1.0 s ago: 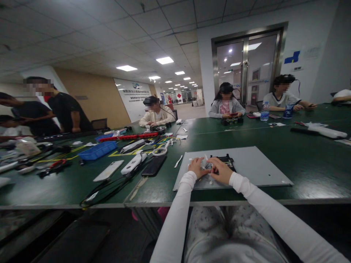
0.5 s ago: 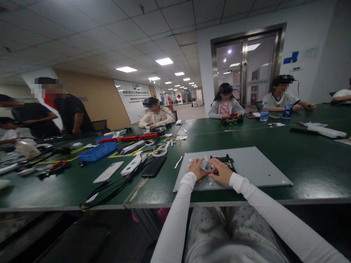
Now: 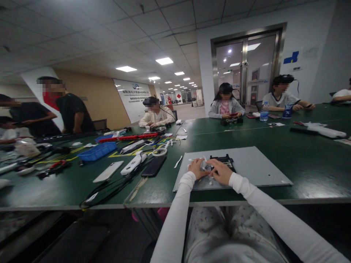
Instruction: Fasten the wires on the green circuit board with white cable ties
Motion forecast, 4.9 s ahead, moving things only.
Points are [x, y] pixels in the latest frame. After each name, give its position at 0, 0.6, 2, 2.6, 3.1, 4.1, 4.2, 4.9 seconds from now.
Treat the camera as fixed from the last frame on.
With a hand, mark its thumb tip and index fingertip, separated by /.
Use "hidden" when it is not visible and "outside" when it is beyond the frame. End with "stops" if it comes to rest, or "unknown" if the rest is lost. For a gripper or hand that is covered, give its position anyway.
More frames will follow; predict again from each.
white cable tie strip: [206, 156] [206, 156] [206, 157] [232, 152] [234, 156] [227, 156] [227, 157] [232, 158]
left hand: [209, 173]/[204, 159] [208, 171]/[204, 159] [200, 165]/[199, 160] [208, 167]/[201, 159] [211, 174]/[203, 158] [226, 166]/[226, 159] [226, 166]/[225, 158] [226, 166]/[226, 163]
right hand: [216, 174]/[206, 165] [217, 174]/[206, 164] [216, 171]/[207, 159] [233, 157]/[233, 153] [236, 156]/[235, 154] [235, 158]/[236, 156] [235, 159]/[236, 157] [235, 160]/[235, 159]

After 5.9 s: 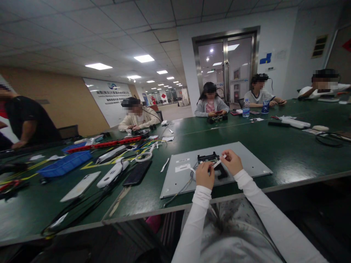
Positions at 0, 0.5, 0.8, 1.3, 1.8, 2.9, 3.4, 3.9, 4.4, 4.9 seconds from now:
white cable tie strip: [218, 162] [218, 165] [219, 167] [219, 169] stops
left hand: [211, 168]/[214, 165] [212, 168]/[215, 166] [213, 169]/[215, 168] [213, 170]/[215, 168] [213, 172]/[218, 171] stops
right hand: [221, 158]/[222, 155] [224, 162]/[225, 161] [226, 163]/[226, 161] [225, 165]/[226, 163] [226, 166]/[226, 164] [226, 167]/[226, 165] stops

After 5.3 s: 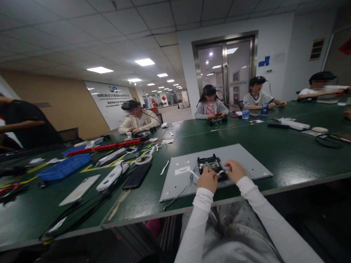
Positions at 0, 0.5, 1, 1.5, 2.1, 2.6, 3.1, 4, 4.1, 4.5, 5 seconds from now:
gray panel with circuit board: [216, 171] [216, 171] [216, 171] [216, 171] [216, 171] [216, 171] [211, 170] [208, 172] [208, 172] [206, 176] [206, 176]
white cable tie strip: [221, 172] [221, 172] [221, 172] [221, 172] [221, 172] [213, 179] stops
white cable tie strip: [165, 167] [165, 167] [165, 167] [165, 167] [165, 167] [165, 167] [165, 167] [165, 165] [165, 164] [173, 152] [189, 153]
left hand: [214, 175]/[216, 176] [215, 176]/[217, 175] [216, 176]/[216, 178] [217, 178]/[220, 175] [215, 176]/[216, 178] [185, 167]/[185, 159] [168, 171]/[164, 167] [162, 171]/[165, 168] [162, 170]/[165, 168] [170, 160]/[172, 156] [184, 160]/[187, 157]
right hand: [232, 171]/[225, 167] [232, 171]/[226, 167] [232, 172]/[225, 167] [229, 171]/[225, 166] [233, 172]/[225, 167] [233, 167]/[229, 162] [244, 153]/[249, 151] [241, 154]/[244, 152] [241, 155]/[243, 153] [241, 157]/[243, 155] [226, 157]/[222, 148]

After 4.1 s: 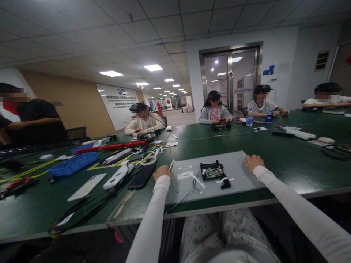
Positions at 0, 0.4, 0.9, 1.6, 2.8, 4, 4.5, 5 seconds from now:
white cable tie strip: [172, 165] [180, 154] [196, 156] [199, 163] [200, 167] stops
left hand: [168, 171]/[170, 169] [176, 161]/[177, 158] [189, 163]/[193, 160] [194, 169]/[198, 165] [194, 172]/[197, 171] stops
right hand: [246, 161]/[248, 159] [245, 163]/[248, 161] [230, 162]/[227, 152] [207, 160]/[208, 158] [208, 167]/[205, 165] [208, 168]/[205, 165] [206, 170]/[204, 167] [205, 170]/[203, 167]

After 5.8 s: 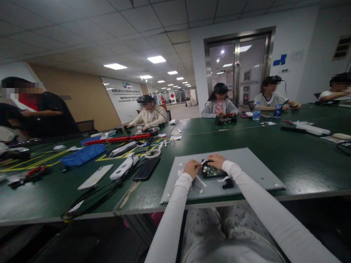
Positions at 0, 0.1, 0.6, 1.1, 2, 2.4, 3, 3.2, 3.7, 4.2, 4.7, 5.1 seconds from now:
left hand: [198, 166]/[202, 165] [198, 167]/[202, 165] [198, 167]/[202, 167] [196, 167]/[201, 168] [194, 168]/[201, 167] [194, 168]/[200, 168] [194, 168]/[200, 168] [194, 168]/[200, 168] [190, 164]/[196, 164] [186, 162]/[189, 159] [193, 177]/[190, 171] [196, 180]/[192, 172]
right hand: [208, 164]/[207, 161] [208, 164]/[207, 161] [209, 164]/[207, 161] [209, 163]/[208, 161] [209, 164]/[207, 161] [209, 164]/[207, 161] [209, 164]/[207, 160] [209, 164]/[207, 161] [215, 153]/[214, 149] [244, 169]/[242, 167] [244, 177]/[241, 169] [244, 177]/[241, 169]

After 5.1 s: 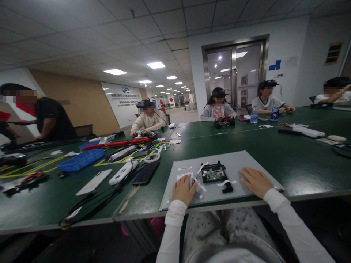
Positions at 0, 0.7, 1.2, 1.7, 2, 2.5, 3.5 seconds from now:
gray panel with circuit board: [218, 178] [218, 178] [218, 178] [218, 178] [218, 178] [218, 179] [231, 160]
right hand: [243, 180]/[240, 172] [243, 180]/[241, 171] [242, 182]/[241, 172] [242, 182]/[240, 171] [242, 182]/[240, 171] [241, 190]/[238, 174] [243, 174]/[245, 163]

